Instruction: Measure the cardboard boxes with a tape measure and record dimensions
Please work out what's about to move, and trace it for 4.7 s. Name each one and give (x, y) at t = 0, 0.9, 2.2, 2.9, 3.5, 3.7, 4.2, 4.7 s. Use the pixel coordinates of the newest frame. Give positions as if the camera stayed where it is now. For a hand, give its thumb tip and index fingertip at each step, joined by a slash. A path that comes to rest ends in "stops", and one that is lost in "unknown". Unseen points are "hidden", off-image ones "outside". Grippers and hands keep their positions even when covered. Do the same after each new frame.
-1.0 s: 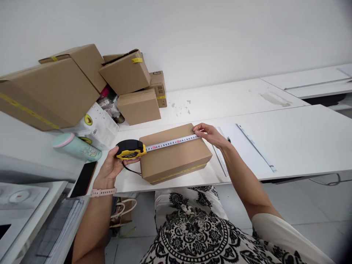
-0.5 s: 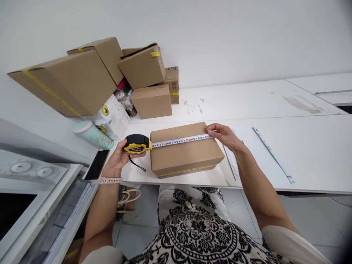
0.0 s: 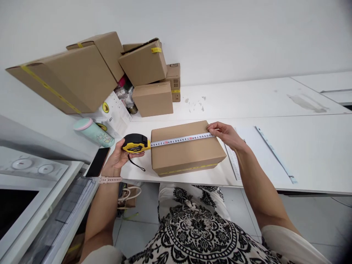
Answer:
yellow and black tape measure: (135, 144) (170, 215) (226, 204) (170, 208) (141, 158) (147, 159) (197, 195) (209, 208)
cardboard box with yellow tape stripe: (186, 149) (186, 149) (186, 149) (186, 149) (189, 145) (185, 141) (183, 139) (183, 139)
left hand: (126, 137)/(136, 138) (165, 248)/(182, 181) (259, 252)/(229, 190) (190, 254)/(171, 191) (150, 176)/(139, 144) (162, 176)/(150, 142) (206, 218)/(202, 174) (227, 250)/(213, 186)
right hand: (209, 130)/(209, 131) (218, 95)/(216, 100) (190, 119)/(198, 123) (235, 117)/(226, 123) (220, 140)/(224, 125) (213, 125)/(216, 120) (201, 108)/(196, 108) (190, 116)/(191, 119)

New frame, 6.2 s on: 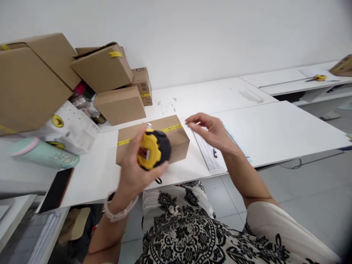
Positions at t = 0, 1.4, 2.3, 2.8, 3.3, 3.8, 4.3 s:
yellow and black tape measure: (153, 150) (133, 141) stops
black and clear pen: (214, 151) (232, 134) stops
left hand: (166, 164)/(147, 128) (220, 160)/(215, 148) stops
right hand: (190, 124)/(186, 123) (215, 135)/(218, 139) (216, 139)/(220, 141) stops

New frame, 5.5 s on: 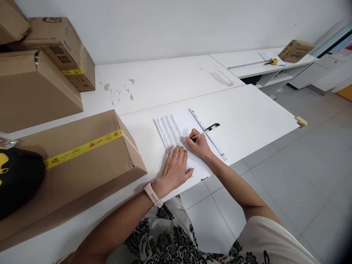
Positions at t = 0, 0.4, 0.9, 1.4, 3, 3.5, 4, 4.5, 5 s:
black and clear pen: hidden (203, 131) (203, 132) (204, 132) outside stops

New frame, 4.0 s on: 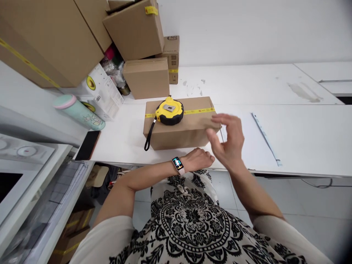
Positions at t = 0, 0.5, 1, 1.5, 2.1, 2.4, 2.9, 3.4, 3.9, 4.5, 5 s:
yellow and black tape measure: (170, 111) (171, 110) (126, 126) (105, 119) (167, 133) (162, 138) (128, 139) (123, 136) (120, 142) stops
cardboard box with yellow tape stripe: (181, 124) (181, 124) (180, 124) (181, 131) (178, 140) (178, 140) (178, 140) (178, 140) (178, 140) (178, 140) (175, 124)
right hand: (205, 133)/(207, 121) (180, 106)/(169, 97) (207, 124)/(205, 103) (214, 118)/(218, 108) (209, 112)/(200, 130) (219, 112)/(220, 125) (217, 115)/(218, 125) (212, 117)/(205, 116) (205, 118)/(200, 118) (207, 118)/(203, 116) (180, 138)/(177, 123)

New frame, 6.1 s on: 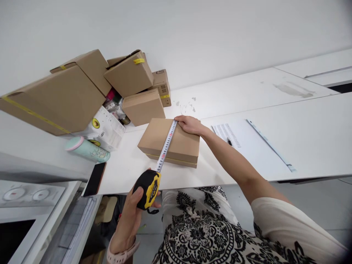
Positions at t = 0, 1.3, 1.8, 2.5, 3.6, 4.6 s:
yellow and black tape measure: (147, 189) (117, 154) (168, 196) (195, 219) (161, 170) (145, 142)
black and clear pen: (229, 142) (229, 142) (229, 142) (229, 142) (229, 142) (273, 142)
left hand: (143, 186)/(147, 172) (100, 158)/(111, 144) (157, 201)/(165, 176) outside/(190, 187) (178, 187)/(160, 146) (206, 164)/(201, 139)
right hand: (180, 123)/(173, 121) (201, 137)/(204, 124) (193, 112)/(190, 106) (181, 120)/(179, 121) (224, 120)/(217, 113) (259, 131)/(256, 138)

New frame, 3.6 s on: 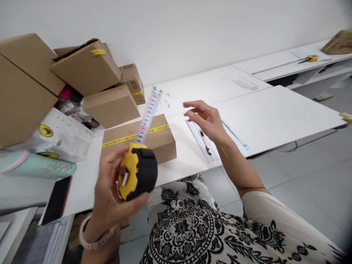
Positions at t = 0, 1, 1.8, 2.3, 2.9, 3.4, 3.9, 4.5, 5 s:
yellow and black tape measure: (137, 172) (117, 145) stops
black and clear pen: (205, 142) (232, 128) (227, 127) stops
left hand: (147, 187)/(125, 148) (178, 157)/(170, 134) (218, 154)/(212, 143) stops
right hand: (189, 113)/(184, 108) (222, 120)/(221, 127) (213, 131)/(218, 133) stops

